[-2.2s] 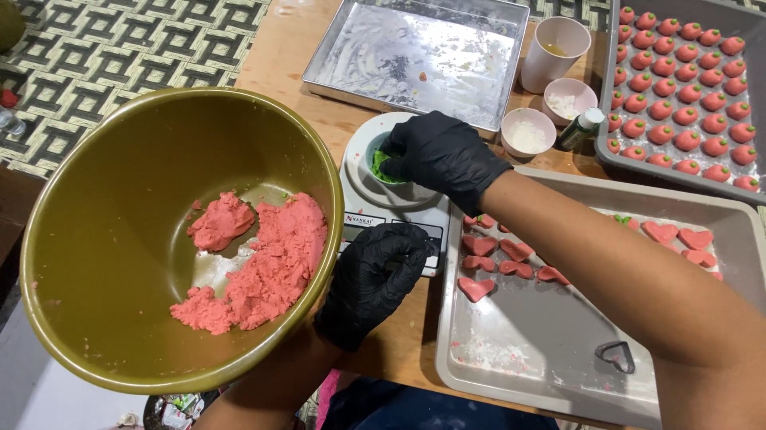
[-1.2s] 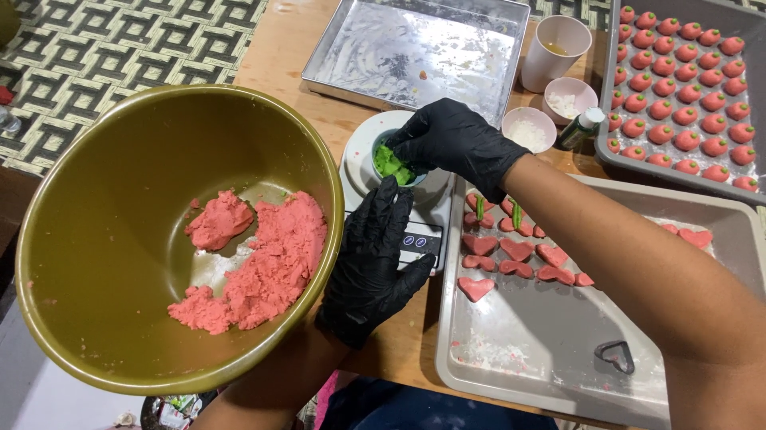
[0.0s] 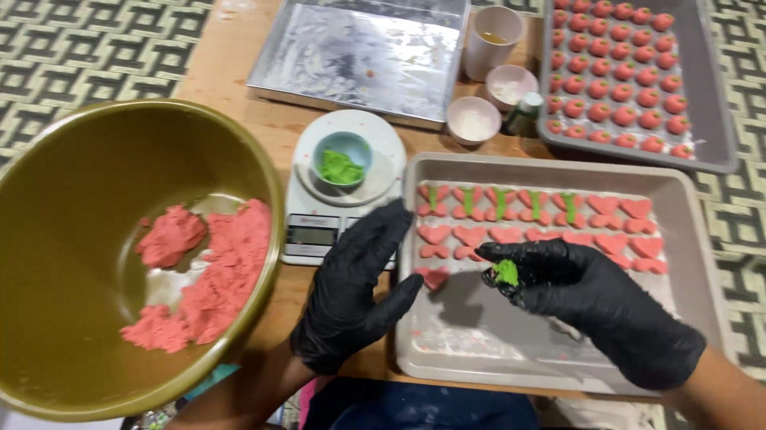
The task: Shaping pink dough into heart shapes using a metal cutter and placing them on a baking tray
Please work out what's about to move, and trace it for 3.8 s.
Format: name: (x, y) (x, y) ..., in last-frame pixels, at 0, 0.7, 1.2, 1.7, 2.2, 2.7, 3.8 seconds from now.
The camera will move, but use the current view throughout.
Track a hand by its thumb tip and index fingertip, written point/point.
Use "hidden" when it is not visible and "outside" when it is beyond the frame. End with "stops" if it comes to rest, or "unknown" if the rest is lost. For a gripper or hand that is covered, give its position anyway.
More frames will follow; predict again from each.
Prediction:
small piece of green dough: (506, 272) (531, 303) (516, 310) (512, 312) (536, 302) (535, 302) hidden
left hand: (417, 275)/(408, 221) (496, 301)/(505, 284) (500, 310)/(494, 296) (491, 303)/(499, 285) (503, 316)/(516, 293) (498, 313)/(510, 306) (143, 279)/(150, 224)
right hand: (508, 292)/(487, 258) (536, 293)/(507, 277) (522, 298)/(502, 293) (523, 307)/(506, 278) (515, 317)/(499, 283) (513, 321)/(497, 288) (520, 301)/(497, 272)

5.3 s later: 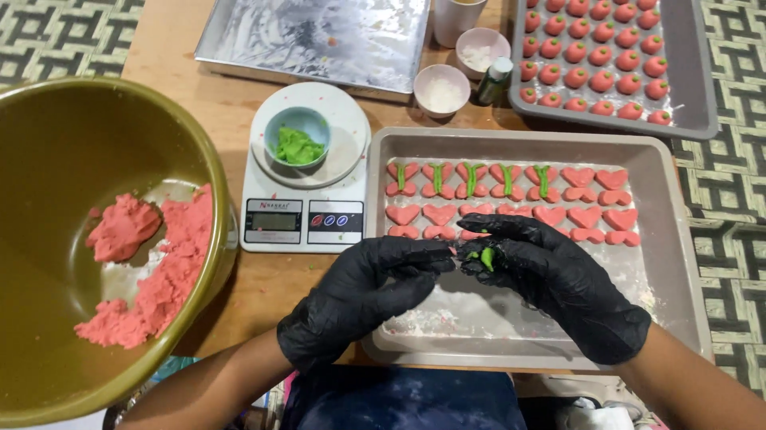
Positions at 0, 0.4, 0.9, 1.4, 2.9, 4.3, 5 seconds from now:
small piece of green dough: (486, 258) (487, 259) (487, 261) (471, 259) (501, 267) (493, 260) (490, 258)
left hand: (431, 286)/(449, 253) (368, 333)/(369, 290) (13, 310)/outside (278, 403)/(276, 359) (421, 240)/(441, 227) stops
right hand: (499, 243)/(472, 224) (493, 243)/(468, 224) (488, 248)/(466, 224) (478, 251)/(455, 220) (506, 236)/(491, 258) (492, 247)/(474, 219) (485, 261)/(470, 233)

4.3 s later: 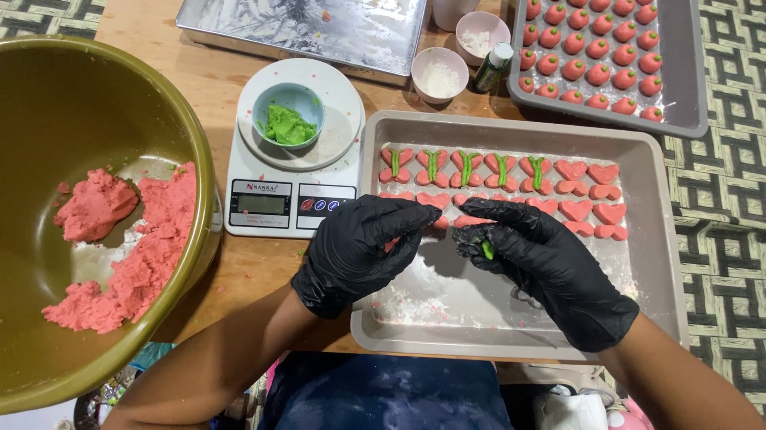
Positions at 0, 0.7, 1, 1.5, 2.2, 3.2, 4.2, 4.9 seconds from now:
small piece of green dough: (487, 250) (484, 247) (483, 246) (484, 230) (606, 186) (718, 169) hidden (402, 199)
left hand: (417, 229)/(437, 213) (416, 230)/(437, 214) (420, 229)/(438, 212) (422, 231)/(440, 213) (525, 352)/(556, 338) (552, 395)/(571, 399) (434, 263)/(474, 213) (332, 159)/(392, 123)
right hand: (488, 236)/(470, 208) (479, 250)/(465, 222) (495, 229)/(466, 201) (551, 196)/(478, 184) (725, 260)/(682, 159) outside (449, 405)/(416, 283) (383, 357)/(377, 328)

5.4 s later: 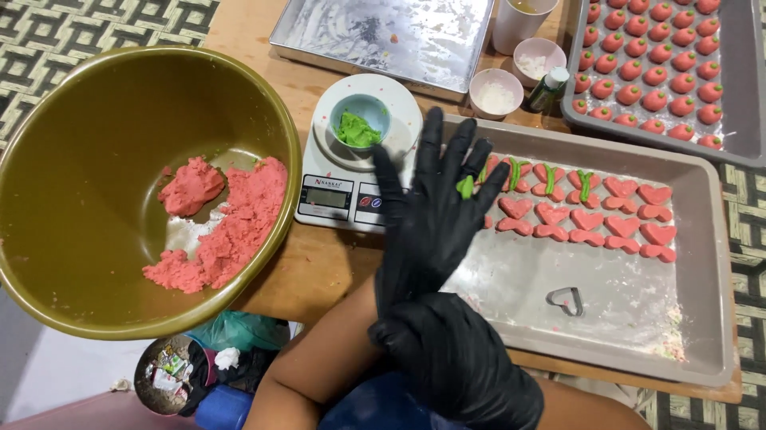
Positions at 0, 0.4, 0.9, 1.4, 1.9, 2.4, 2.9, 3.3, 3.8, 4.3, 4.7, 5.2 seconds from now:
small piece of green dough: (466, 186) (478, 202) (490, 275) (469, 265) (483, 270) (498, 276) (512, 287) (478, 263) (438, 234) (402, 218) (467, 223) (565, 231)
left hand: (384, 146)/(440, 110) (366, 160)/(456, 120) (385, 202)/(495, 177) (408, 201)/(506, 196) (416, 206)/(523, 214) (411, 206)/(522, 217) (448, 225)/(520, 231) (498, 288)/(504, 264) (435, 233)/(451, 220) (397, 218)/(410, 207) (410, 224)/(415, 209) (438, 240)/(468, 228)
right hand: (394, 337)/(390, 311) (429, 336)/(424, 314) (512, 281)/(493, 245) (481, 310)/(481, 260) (456, 374)/(442, 294) (538, 373)/(509, 252) (522, 291)/(515, 261) (519, 299)/(514, 266) (458, 223)/(440, 202) (383, 101)/(358, 82) (417, 226)/(394, 197) (588, 232)/(548, 217)

